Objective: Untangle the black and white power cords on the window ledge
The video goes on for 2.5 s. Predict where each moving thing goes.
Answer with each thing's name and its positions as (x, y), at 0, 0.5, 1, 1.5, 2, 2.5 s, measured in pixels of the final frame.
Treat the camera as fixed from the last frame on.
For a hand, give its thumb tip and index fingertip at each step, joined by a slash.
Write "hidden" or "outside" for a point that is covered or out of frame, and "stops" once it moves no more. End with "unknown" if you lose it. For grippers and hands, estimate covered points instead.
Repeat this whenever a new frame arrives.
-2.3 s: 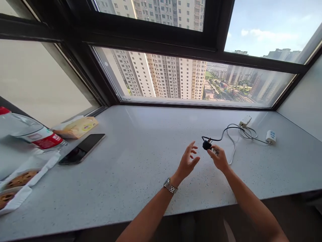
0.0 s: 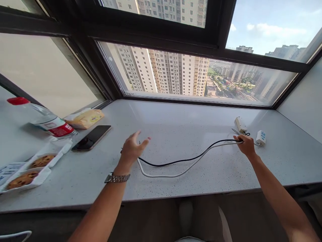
black and white power cords: (200, 156) (214, 125) (232, 100) (198, 121) (208, 138) (208, 152)
left hand: (155, 140)/(150, 135) (218, 129)/(206, 130) (233, 89)/(228, 93) (198, 103)/(193, 107) (204, 126)/(203, 129) (190, 138)/(190, 143)
right hand: (234, 136)/(237, 142) (231, 130)/(233, 134) (204, 139)/(211, 127) (216, 147)/(217, 147) (222, 126)/(218, 132) (224, 137)/(219, 143)

